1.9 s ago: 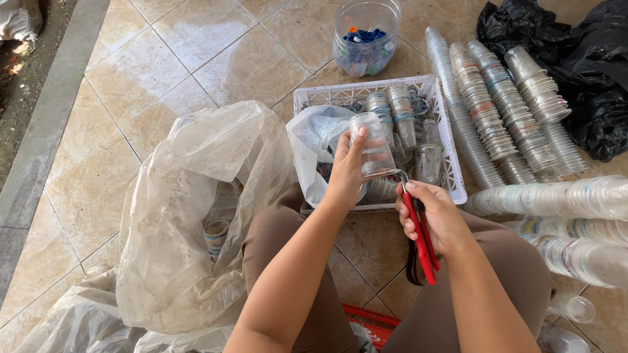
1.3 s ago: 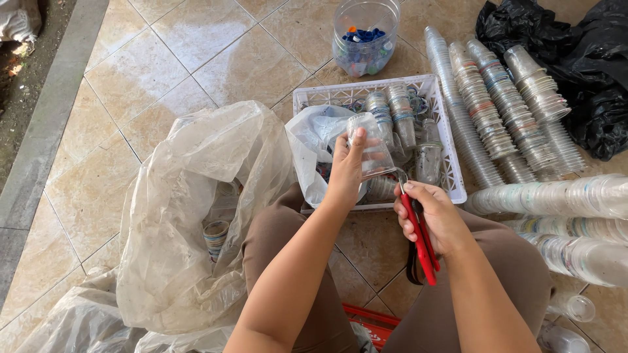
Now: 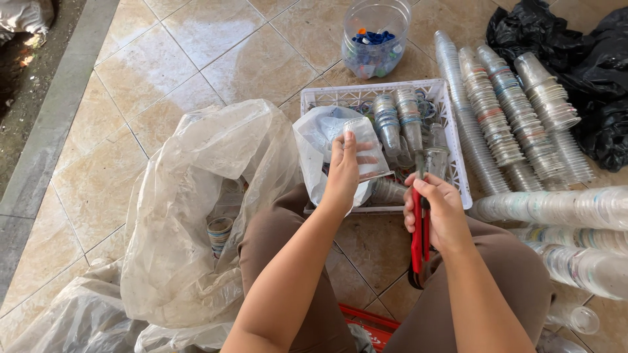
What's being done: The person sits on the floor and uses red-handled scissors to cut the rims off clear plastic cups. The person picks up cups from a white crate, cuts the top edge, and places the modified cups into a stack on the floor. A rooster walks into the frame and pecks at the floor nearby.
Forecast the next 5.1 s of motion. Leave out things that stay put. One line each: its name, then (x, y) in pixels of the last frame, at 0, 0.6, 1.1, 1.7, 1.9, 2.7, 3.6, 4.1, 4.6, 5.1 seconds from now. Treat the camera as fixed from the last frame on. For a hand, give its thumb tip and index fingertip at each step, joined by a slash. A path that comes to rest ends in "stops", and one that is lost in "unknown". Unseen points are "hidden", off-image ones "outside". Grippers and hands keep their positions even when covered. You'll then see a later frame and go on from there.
red-handled cutter: (419, 226) (379, 211) (371, 204) (434, 243) outside outside (424, 201) (432, 183) (441, 164) (471, 187)
clear plastic cup: (363, 150) (321, 155) (306, 145) (445, 191) outside hidden hidden hidden hidden hidden
short stack of clear plastic cups: (389, 191) (389, 191) (389, 191) (389, 191) (389, 191) (389, 191) (389, 191) (415, 183) (405, 168) (390, 167)
left hand: (347, 131)/(355, 137) (320, 144)/(306, 136) (283, 136)/(294, 130) (387, 169)/(389, 129) (359, 153)/(375, 131) (306, 140)/(326, 128) (273, 128)/(308, 115) (272, 137)/(303, 127) (292, 127)/(325, 115) (422, 202)/(405, 140)
right hand: (418, 179)/(410, 182) (362, 177)/(361, 181) (361, 164)/(368, 160) (433, 193)/(466, 166) outside outside (408, 176)/(408, 179) (400, 190)/(407, 193) (438, 174)/(446, 176) (439, 166)/(441, 165)

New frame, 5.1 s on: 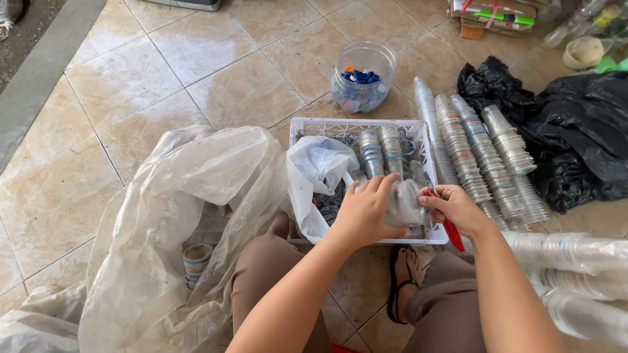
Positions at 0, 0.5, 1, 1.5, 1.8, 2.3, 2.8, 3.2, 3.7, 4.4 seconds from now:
red-handled cutter: (447, 224) (447, 217) (442, 205) (446, 194) (452, 197) (449, 199) (456, 207) (466, 201) (471, 204) (453, 194)
short stack of clear plastic cups: (404, 203) (412, 219) (414, 219) (424, 213) (432, 210) (433, 212) (429, 212) (416, 179) (417, 169) (424, 200)
left hand: (407, 234)/(395, 174) (414, 248)/(406, 193) (425, 236)/(410, 194) (438, 232)/(414, 192) (438, 229)/(419, 187) (431, 232)/(421, 189) (411, 234)/(421, 181) (399, 208)/(435, 183) (414, 199)/(438, 181) (399, 212)/(426, 175)
right hand: (420, 201)/(422, 200) (417, 206)/(418, 193) (416, 200)/(419, 193) (422, 193)/(427, 189) (428, 190)/(432, 187) (423, 190)/(426, 184) (434, 195)/(434, 184) (437, 187)/(446, 185) (438, 185)/(453, 184) (429, 180)/(435, 182)

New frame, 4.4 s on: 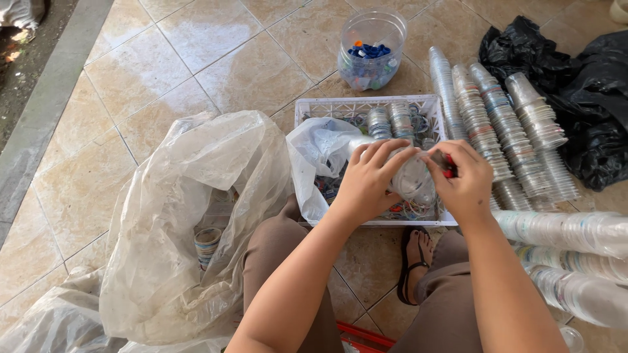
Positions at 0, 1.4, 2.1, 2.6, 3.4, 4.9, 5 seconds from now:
red-handled cutter: (448, 165) (510, 177) (470, 197) (434, 212) (414, 197) (443, 190) (437, 191)
short stack of clear plastic cups: (397, 169) (371, 233) (411, 194) hidden hidden (394, 192) (394, 192)
clear plastic cup: hidden (477, 144) (427, 160) (400, 169) (391, 163) (413, 162) (407, 162)
left hand: (394, 188)/(418, 146) (396, 235)/(402, 205) (430, 214)/(402, 149) (406, 195)/(399, 146) (411, 188)/(393, 131) (394, 161)/(393, 154) (388, 157)/(388, 151)
right hand: (422, 152)/(429, 153) (504, 142)/(507, 142) (441, 160)/(449, 161) (412, 179)/(414, 171) (428, 162)/(420, 166) (435, 160)/(438, 162) (430, 162)/(432, 165)

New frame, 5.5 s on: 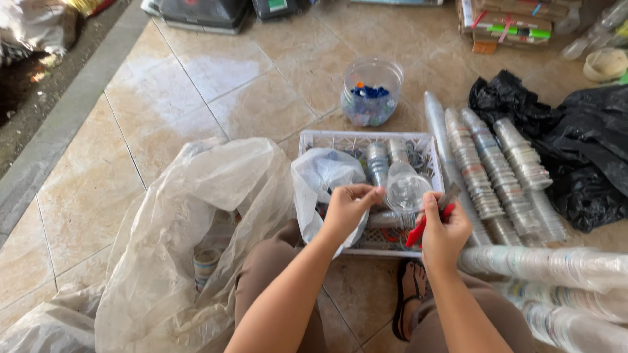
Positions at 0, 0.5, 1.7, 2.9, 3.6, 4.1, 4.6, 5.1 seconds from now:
red-handled cutter: (429, 220) (416, 222) (407, 248) (436, 233) (431, 237) (424, 236) (411, 239) (412, 246)
clear plastic cup: (406, 189) (392, 195) (394, 205) (399, 229) (396, 221) (380, 195) (368, 186) (367, 179)
left hand: (382, 190)/(383, 197) (373, 183)/(377, 180) (381, 192)/(383, 193) (391, 209)/(391, 207) (405, 264)/(403, 198) (384, 194)/(388, 196) (378, 184)/(372, 186) (384, 189)/(361, 177)
right hand: (429, 194)/(427, 198) (409, 197)/(410, 202) (396, 215)/(387, 223) (408, 216)/(415, 204) (416, 212)/(416, 207) (429, 202)/(420, 188) (415, 205)/(410, 202) (411, 209)/(403, 204)

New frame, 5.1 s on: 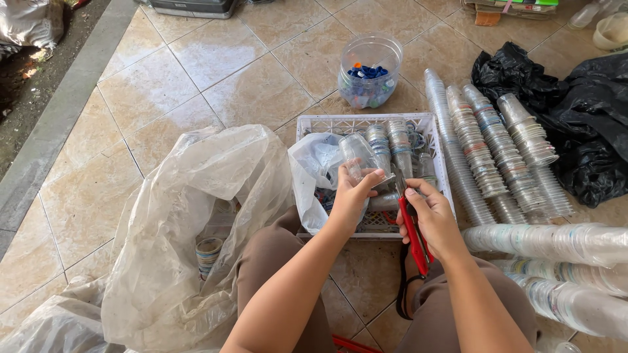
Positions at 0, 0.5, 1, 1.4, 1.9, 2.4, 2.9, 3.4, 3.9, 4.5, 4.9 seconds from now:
clear plastic cup: (365, 162) (367, 161) (367, 160) (370, 164) (372, 164) (379, 162) (373, 166) (365, 160) (369, 163) (368, 162) (373, 159)
left hand: (382, 171)/(359, 160) (380, 168)/(362, 162) (377, 162)/(364, 157) (372, 160)/(355, 154) (371, 160)/(350, 157) (384, 174)/(366, 154) (385, 173)/(365, 162) (384, 165)/(344, 153) (392, 170)/(358, 161) (388, 170)/(351, 161) (387, 163)/(354, 159)
right hand: (411, 191)/(403, 185) (410, 192)/(399, 191) (406, 194)/(396, 196) (405, 193)/(393, 197) (406, 193)/(396, 197) stops

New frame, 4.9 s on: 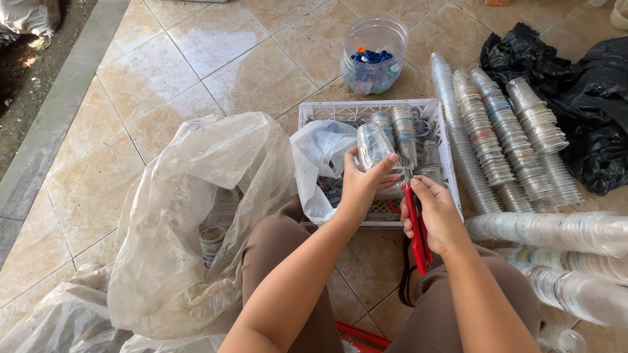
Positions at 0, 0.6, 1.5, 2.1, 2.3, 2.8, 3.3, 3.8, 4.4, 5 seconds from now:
left hand: (391, 155)/(358, 151) (384, 152)/(362, 155) (399, 161)/(360, 150) (397, 156)/(362, 158) (394, 155)/(363, 160) (370, 155)/(362, 153) (374, 148)/(350, 146) (376, 152)/(355, 152) (373, 153)/(354, 144) (373, 163)/(353, 145)

